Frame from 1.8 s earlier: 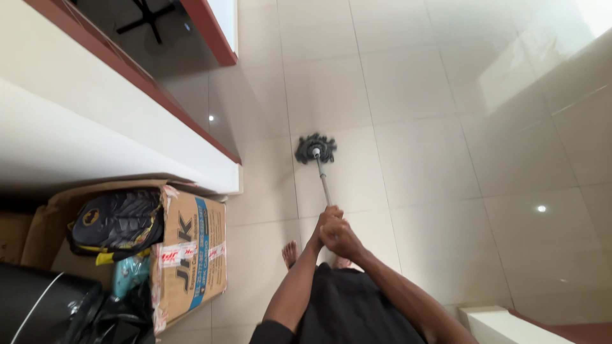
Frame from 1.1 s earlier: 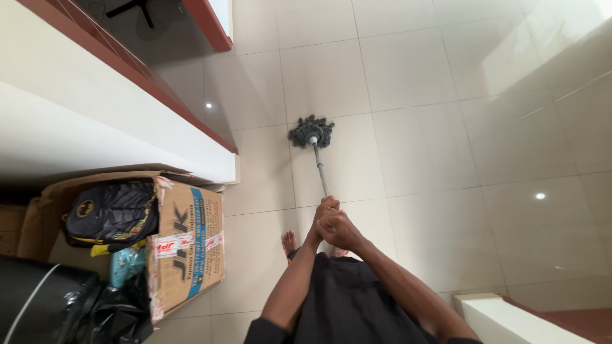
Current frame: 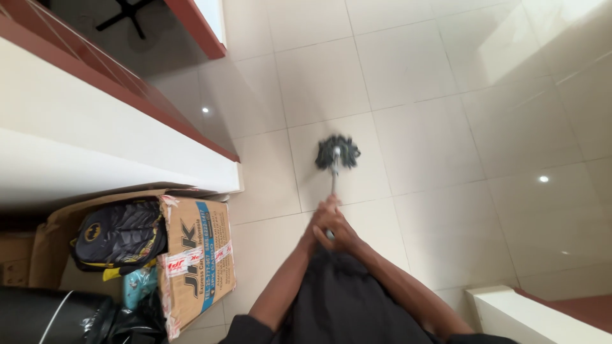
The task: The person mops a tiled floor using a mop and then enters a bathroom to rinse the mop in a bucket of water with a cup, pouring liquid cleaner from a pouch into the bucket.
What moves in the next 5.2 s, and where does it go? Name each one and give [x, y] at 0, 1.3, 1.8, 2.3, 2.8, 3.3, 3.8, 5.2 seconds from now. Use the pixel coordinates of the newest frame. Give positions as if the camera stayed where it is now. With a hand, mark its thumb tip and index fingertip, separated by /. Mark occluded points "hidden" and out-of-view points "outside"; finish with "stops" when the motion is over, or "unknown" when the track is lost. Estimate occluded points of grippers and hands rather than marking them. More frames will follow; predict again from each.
grey string mop with metal handle: [335, 172] [373, 162] [403, 167] [423, 148] [430, 132] [424, 135] [431, 151] [466, 117]
left hand: [340, 214]/[341, 202] [380, 206]/[376, 195] [403, 214]/[400, 206] [426, 202]/[419, 187] [430, 190]/[423, 173] [431, 185]/[425, 169] [432, 198]/[431, 180] [456, 168]/[453, 158]
right hand: [319, 230]/[325, 233] [374, 220]/[382, 224] [397, 233]/[397, 232] [427, 222]/[425, 217] [442, 206]/[440, 203] [430, 201]/[431, 193] [425, 210]/[424, 200] [443, 185]/[447, 178]

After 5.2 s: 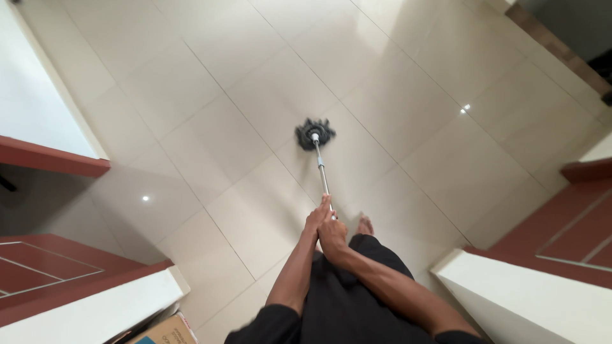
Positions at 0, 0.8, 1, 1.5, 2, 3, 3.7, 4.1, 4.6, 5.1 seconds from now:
grey string mop with metal handle: [320, 161] [345, 155] [353, 165] [359, 156] [361, 121] [374, 105] [392, 81] [410, 100] [411, 97] [401, 92]
left hand: [335, 210]/[332, 200] [364, 202]/[357, 186] [373, 213]/[367, 198] [374, 207]/[368, 190] [373, 169]/[369, 154] [378, 150]/[378, 135] [403, 129]/[401, 113] [435, 138]/[431, 137] [439, 135]/[436, 131] [437, 134]/[434, 128]
right hand: [329, 235]/[331, 225] [363, 225]/[360, 211] [373, 232]/[371, 222] [375, 227]/[372, 214] [365, 193]/[364, 188] [368, 159]/[369, 156] [393, 146]/[394, 143] [436, 152]/[433, 152] [439, 149]/[436, 139] [438, 153]/[434, 138]

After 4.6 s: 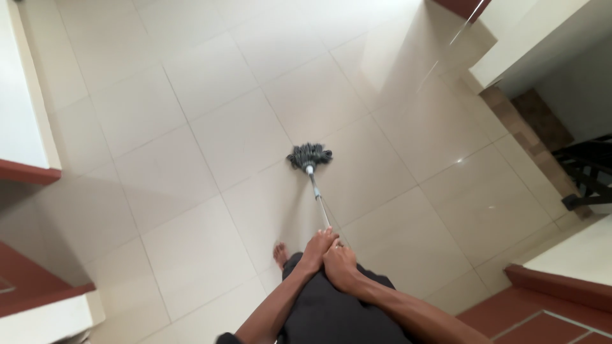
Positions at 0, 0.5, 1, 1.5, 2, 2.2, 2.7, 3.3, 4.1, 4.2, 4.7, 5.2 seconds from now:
grey string mop with metal handle: [317, 192] [307, 186] [298, 200] [297, 213] [304, 213] [300, 183] [325, 208] [323, 203] [338, 199] [347, 210] [335, 193] [330, 185]
left hand: [334, 239]/[336, 233] [331, 239]/[333, 230] [320, 248]/[320, 236] [318, 266]/[316, 254] [319, 282]/[311, 267] [318, 277]/[319, 272] [345, 266]/[346, 261] [359, 247]/[354, 233] [379, 239]/[370, 225] [387, 254]/[381, 240] [371, 236]/[367, 224] [361, 233]/[359, 219]
right hand: [330, 256]/[332, 243] [330, 258]/[331, 240] [320, 269]/[321, 266] [314, 284]/[316, 271] [331, 276]/[332, 269] [348, 234]/[346, 235] [374, 259]/[377, 255] [357, 255]/[351, 247] [379, 252]/[369, 237] [393, 270]/[383, 255] [368, 248]/[362, 234] [359, 247]/[356, 232]

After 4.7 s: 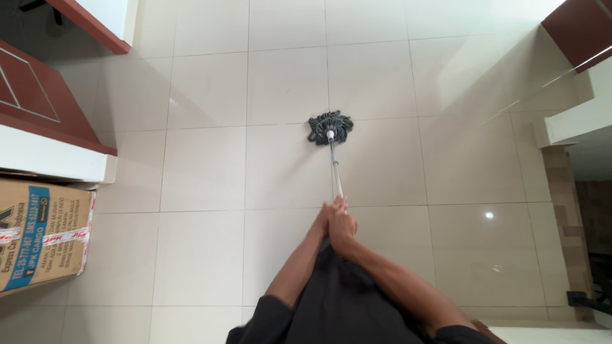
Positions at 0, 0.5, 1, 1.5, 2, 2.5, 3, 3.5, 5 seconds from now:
grey string mop with metal handle: [335, 161] [334, 151] [337, 164] [337, 177] [349, 169] [365, 149] [377, 150] [386, 156] [424, 151]
left hand: [347, 213]/[349, 201] [338, 203]/[343, 191] [335, 208]/[340, 198] [335, 218]/[339, 212] [348, 213]/[351, 205] [368, 203]/[370, 193] [380, 203]/[382, 193] [392, 203]/[392, 196] [420, 207]/[422, 195]
right hand: [339, 223]/[341, 210] [332, 218]/[336, 205] [325, 216]/[328, 208] [325, 233]/[327, 230] [337, 232]/[341, 225] [359, 221]/[362, 213] [368, 217]/[375, 206] [378, 222]/[381, 214] [405, 221]/[408, 219]

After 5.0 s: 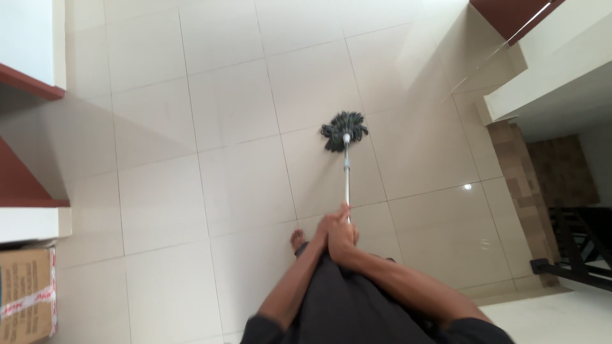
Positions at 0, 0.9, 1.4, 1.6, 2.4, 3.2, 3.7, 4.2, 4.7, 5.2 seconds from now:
grey string mop with metal handle: [346, 163] [357, 162] [359, 164] [366, 151] [392, 132] [421, 138] [445, 123] [461, 132] [470, 157] [487, 165]
left hand: [348, 222]/[350, 208] [349, 209]/[356, 203] [346, 211]/[354, 204] [348, 192]/[355, 187] [375, 181]/[382, 172] [410, 189]/[409, 178] [427, 183]/[434, 170] [442, 183]/[446, 176] [451, 207]/[461, 199] [460, 211]/[469, 202]
right hand: [340, 237]/[343, 233] [338, 224]/[340, 220] [333, 221]/[338, 215] [333, 205]/[339, 198] [358, 194]/[364, 190] [390, 185]/[401, 182] [417, 187]/[426, 175] [428, 191]/[437, 176] [443, 208]/[445, 202] [435, 219]/[438, 217]

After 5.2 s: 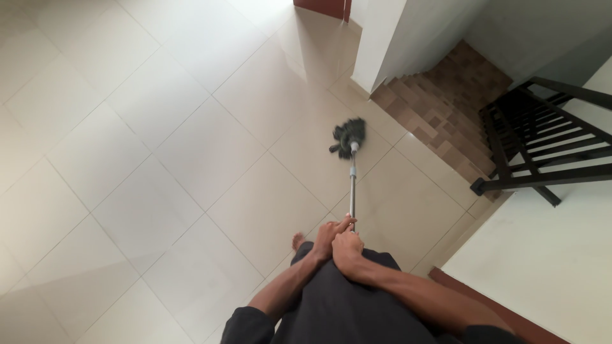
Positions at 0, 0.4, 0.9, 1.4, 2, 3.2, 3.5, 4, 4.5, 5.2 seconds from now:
grey string mop with metal handle: [353, 171] [370, 134] [365, 141] [362, 176] [358, 187] [351, 177] [353, 165] [348, 183] [341, 204] [338, 204]
left hand: [350, 230]/[354, 216] [353, 213]/[355, 206] [353, 225]/[357, 219] [346, 229]/[350, 226] [347, 231]/[353, 227] [356, 241]/[357, 231] [356, 231]/[355, 223] [360, 220]/[357, 220] [345, 233]/[351, 226] [331, 222]/[338, 222]
right hand: [343, 241]/[346, 236] [376, 203]/[384, 189] [380, 190]/[384, 188] [359, 234]/[362, 230] [361, 251]/[365, 241] [330, 249]/[337, 248] [325, 236]/[338, 240] [331, 229]/[344, 238] [320, 255]/[333, 262] [309, 246]/[322, 252]

